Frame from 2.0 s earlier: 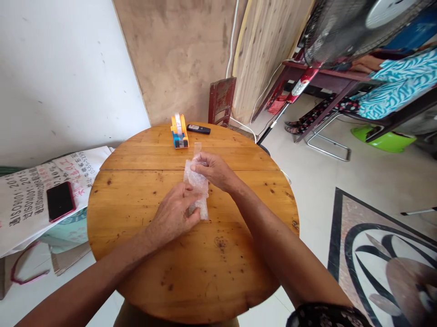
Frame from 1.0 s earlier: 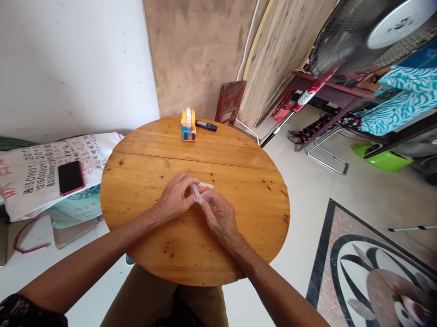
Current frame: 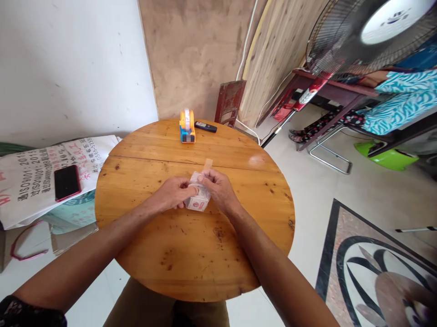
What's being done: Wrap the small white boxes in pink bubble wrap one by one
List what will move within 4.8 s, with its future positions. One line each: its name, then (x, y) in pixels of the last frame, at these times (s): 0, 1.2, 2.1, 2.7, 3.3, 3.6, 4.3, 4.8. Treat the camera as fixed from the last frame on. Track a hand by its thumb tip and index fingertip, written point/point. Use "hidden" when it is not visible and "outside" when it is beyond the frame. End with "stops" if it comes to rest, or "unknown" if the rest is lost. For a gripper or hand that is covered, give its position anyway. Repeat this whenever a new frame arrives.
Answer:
small white box with red logo: (198, 200) (197, 192) (194, 191) (195, 194) (194, 190) stops
pink bubble wrap sheet: (198, 194) (196, 188) (193, 188) (195, 190) (193, 189) stops
left hand: (197, 191)/(196, 191) (199, 184)/(201, 176) (197, 184)/(201, 176) (198, 189)/(202, 177) (196, 183)/(197, 181) (195, 181)/(195, 181) (191, 182)/(194, 181) (191, 182)/(194, 181)
right hand: (198, 177)/(201, 181) (198, 188)/(202, 163) (198, 187)/(205, 163) (200, 173)/(200, 172) (200, 176)/(196, 178) (198, 179)/(193, 181) (198, 182)/(191, 183) (197, 184)/(189, 186)

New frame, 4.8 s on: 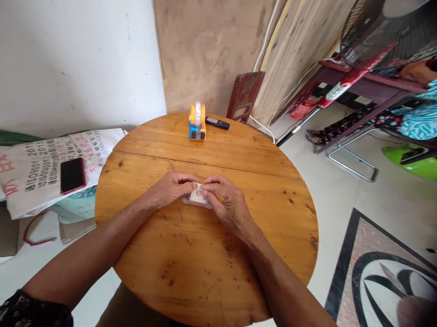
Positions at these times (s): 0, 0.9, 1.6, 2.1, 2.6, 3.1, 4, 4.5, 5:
left hand: (199, 187)/(203, 186) (198, 186)/(202, 186) (198, 185)/(202, 186) (198, 185)/(202, 185) (198, 185)/(202, 186) (197, 186)/(202, 186) (198, 185)/(202, 186) (197, 184)/(200, 181) (196, 184)/(199, 176)
right hand: (206, 190)/(196, 191) (203, 190)/(196, 189) (203, 192)/(197, 191) (204, 192)/(197, 191) (203, 192)/(196, 193) (205, 192)/(199, 191) (203, 191)/(199, 191) (207, 200)/(209, 173) (203, 201)/(203, 174)

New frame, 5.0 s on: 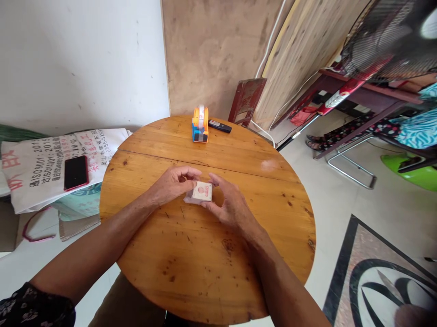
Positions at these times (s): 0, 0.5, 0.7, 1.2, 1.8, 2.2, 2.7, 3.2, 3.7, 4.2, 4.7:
small white box with red logo: (202, 193) (200, 194) (199, 193) (199, 194) (203, 195) (202, 213) (200, 214) (197, 215) (195, 206) stops
pink bubble wrap sheet: (200, 193) (198, 196) (197, 196) (198, 196) (202, 197) (204, 203) (205, 203) (199, 204) (202, 187) (202, 192) (195, 187)
left hand: (199, 184)/(201, 177) (194, 179)/(197, 175) (192, 182)/(197, 175) (191, 186)/(198, 174) (200, 196)/(203, 178) (207, 216)/(214, 173) (206, 197)/(207, 188) (198, 192)/(207, 182) (189, 170)/(191, 166) (191, 172)/(187, 175) (194, 179)/(186, 174)
right hand: (204, 201)/(206, 175) (208, 202)/(207, 188) (207, 198)/(205, 190) (210, 197)/(208, 189) (214, 187)/(211, 188) (234, 173)/(231, 178) (234, 168)/(232, 173) (203, 188)/(213, 190) (230, 170)/(228, 178) (224, 182)/(222, 174) (186, 223)/(182, 194)

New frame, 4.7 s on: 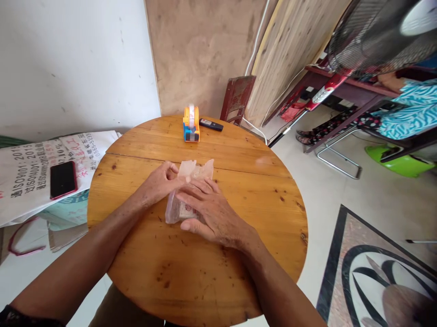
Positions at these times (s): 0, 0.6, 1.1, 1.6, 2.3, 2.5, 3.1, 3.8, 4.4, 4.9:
small white box with red logo: (188, 209) (188, 209) (188, 209) (186, 203) (200, 190) (201, 190) (249, 195) (261, 200) stops
pink bubble wrap sheet: (188, 188) (189, 189) (190, 195) (189, 201) (187, 193) (185, 193) (188, 196) stops
left hand: (187, 179)/(178, 175) (170, 174)/(169, 165) (166, 174)/(169, 161) (167, 175)/(166, 155) (167, 171)/(166, 153) (167, 169)/(166, 153) (194, 215)/(204, 177) (188, 205)/(204, 172) (189, 205)/(189, 170) (186, 209)/(190, 170)
right hand: (179, 225)/(174, 196) (205, 206)/(198, 188) (198, 270)/(195, 267) (198, 211)/(203, 202) (206, 200)/(200, 180) (207, 199)/(201, 182) (248, 201)/(246, 184) (208, 182)/(204, 177) (210, 174)/(210, 174) (210, 175)/(207, 168)

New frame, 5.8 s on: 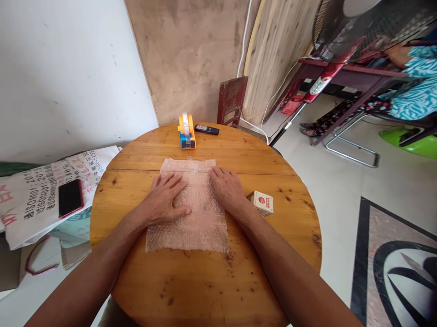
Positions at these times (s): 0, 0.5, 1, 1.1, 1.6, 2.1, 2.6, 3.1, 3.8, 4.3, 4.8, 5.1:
small white box with red logo: (262, 203) (262, 203) (262, 203) (262, 203) (259, 207) (249, 227) (249, 227) (255, 217) (185, 204) (187, 204) stops
left hand: (188, 209)/(187, 183) (189, 209)/(190, 186) (197, 232)/(203, 196) (197, 232)/(203, 195) (194, 231)/(200, 194) (196, 233)/(199, 185) (193, 220)/(196, 190) (191, 225)/(196, 192) (173, 198)/(191, 177) (176, 198)/(191, 181) (176, 199)/(191, 179) (172, 200)/(190, 181)
right hand: (214, 179)/(211, 176) (200, 187)/(202, 177) (208, 181)/(205, 176) (213, 181)/(209, 177) (258, 213)/(250, 191) (205, 209)/(194, 203) (216, 193)/(206, 183) (248, 216)/(244, 201) (195, 211)/(187, 190) (189, 213)/(185, 190) (206, 180)/(203, 168) (207, 180)/(203, 170)

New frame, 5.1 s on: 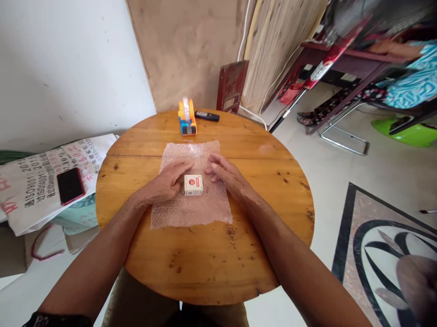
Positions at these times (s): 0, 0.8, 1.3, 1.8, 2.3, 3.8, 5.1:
pink bubble wrap sheet: (192, 185) (194, 185) (194, 172) (195, 171) (192, 169) (188, 170) (199, 165)
left hand: (177, 184)/(194, 165) (182, 229)/(188, 214) (188, 193)/(190, 195) (193, 181)/(190, 181) (191, 180)/(188, 178) (170, 182)/(159, 187) (185, 178)/(186, 180)
right hand: (211, 163)/(206, 155) (212, 162)/(205, 155) (212, 161)/(204, 164) (204, 180)/(204, 169) (206, 176)/(205, 170) (200, 184)/(190, 181) (203, 189)/(188, 182)

